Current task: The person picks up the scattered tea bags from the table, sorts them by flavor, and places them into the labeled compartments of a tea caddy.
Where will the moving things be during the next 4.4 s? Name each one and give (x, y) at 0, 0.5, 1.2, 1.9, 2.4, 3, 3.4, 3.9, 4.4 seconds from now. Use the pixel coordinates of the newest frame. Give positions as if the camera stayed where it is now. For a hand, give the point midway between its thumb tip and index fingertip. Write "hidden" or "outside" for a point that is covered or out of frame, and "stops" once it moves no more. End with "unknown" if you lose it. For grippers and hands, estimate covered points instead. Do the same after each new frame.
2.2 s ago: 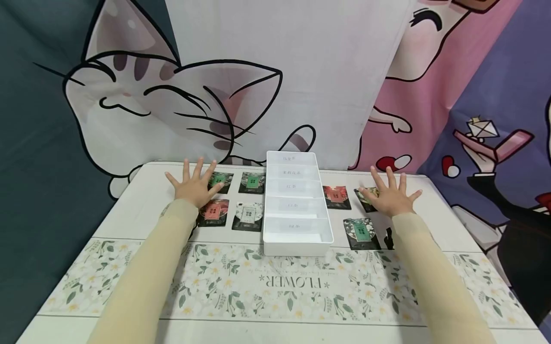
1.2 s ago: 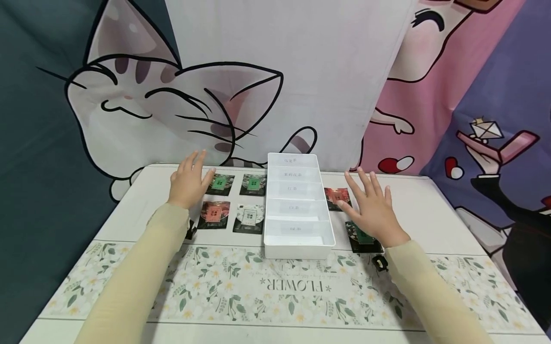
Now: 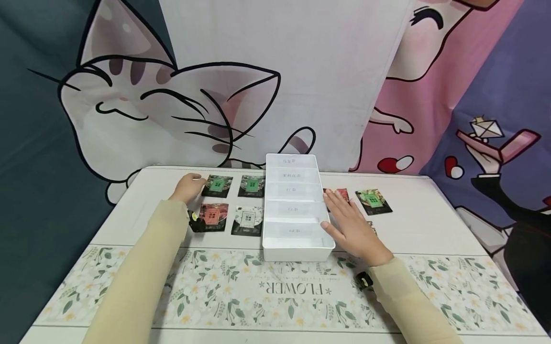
green and black tea bag: (218, 185) (218, 185) (221, 185) (221, 183) (218, 183) (221, 179) (228, 179) (238, 178) (249, 180)
left hand: (199, 177) (202, 177) (211, 183) (212, 181) (208, 180) (209, 173) (216, 173) (227, 171) (238, 172)

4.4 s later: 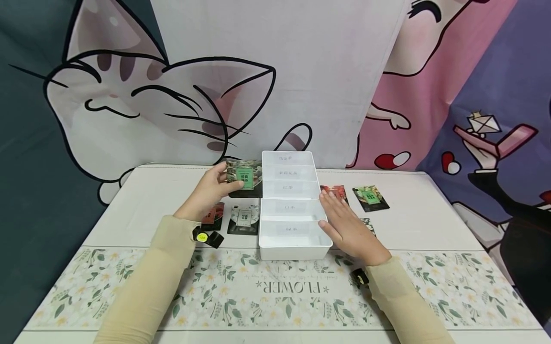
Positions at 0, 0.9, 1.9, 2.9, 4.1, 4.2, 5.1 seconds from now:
green and black tea bag: (244, 179) (266, 191) (280, 207) (279, 212) (279, 227) stops
left hand: (234, 170) (256, 192) (275, 202) (277, 206) (276, 220) (276, 221) (272, 210)

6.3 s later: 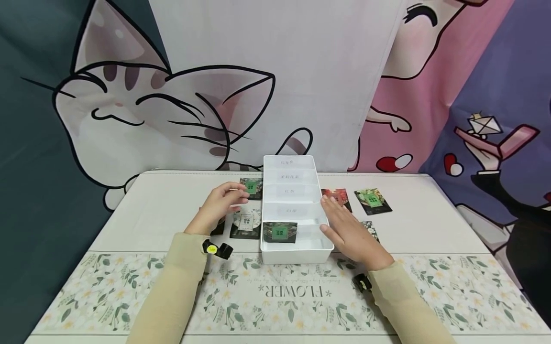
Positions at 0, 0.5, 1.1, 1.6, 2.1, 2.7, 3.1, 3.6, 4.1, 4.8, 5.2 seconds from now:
left hand: (242, 189) (235, 180) (232, 179) (235, 179) (234, 180) (241, 180) (245, 184) (239, 181) (238, 181) (233, 179) (233, 177)

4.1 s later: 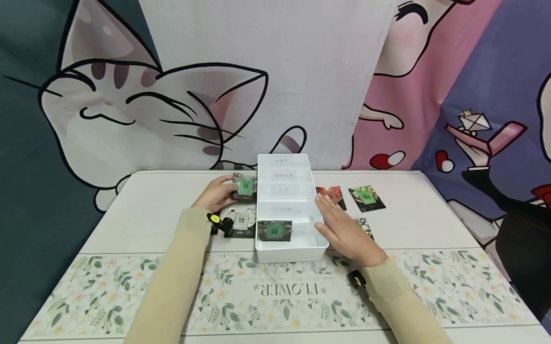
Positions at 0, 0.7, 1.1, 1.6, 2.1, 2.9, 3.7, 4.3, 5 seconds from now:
green and black tea bag: (244, 186) (242, 183) (242, 180) (242, 177) (247, 179) (256, 186) (264, 193) (273, 202) (273, 216)
left hand: (233, 180) (227, 178) (227, 177) (226, 173) (231, 174) (241, 176) (252, 183) (258, 192) (257, 210)

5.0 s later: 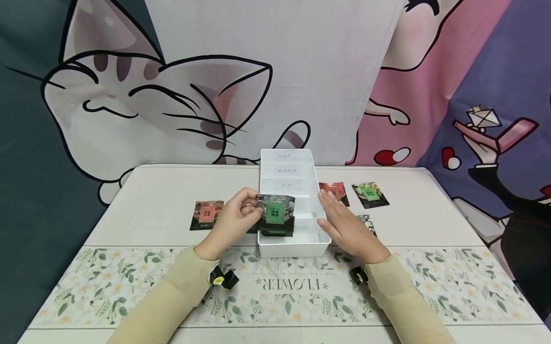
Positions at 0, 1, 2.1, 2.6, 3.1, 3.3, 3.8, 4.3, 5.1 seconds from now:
green and black tea bag: (275, 212) (277, 218) (278, 228) stops
left hand: (260, 206) (262, 209) (261, 211) (258, 208) (240, 194) (228, 188) (219, 187) (225, 195) (232, 200)

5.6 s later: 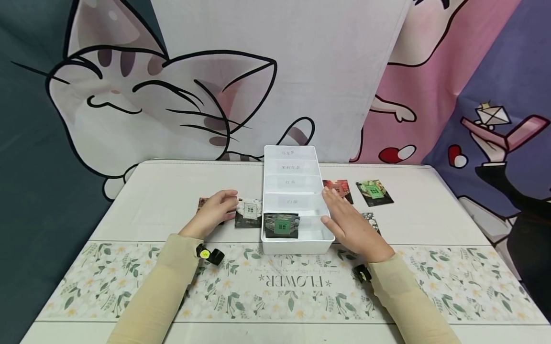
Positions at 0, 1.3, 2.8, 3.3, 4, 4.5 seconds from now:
white and black tea bag: (250, 213) (250, 212) (245, 206) (243, 203) (243, 198) (245, 194)
left hand: (234, 196) (237, 202) (233, 197) (230, 194) (230, 189) (232, 184)

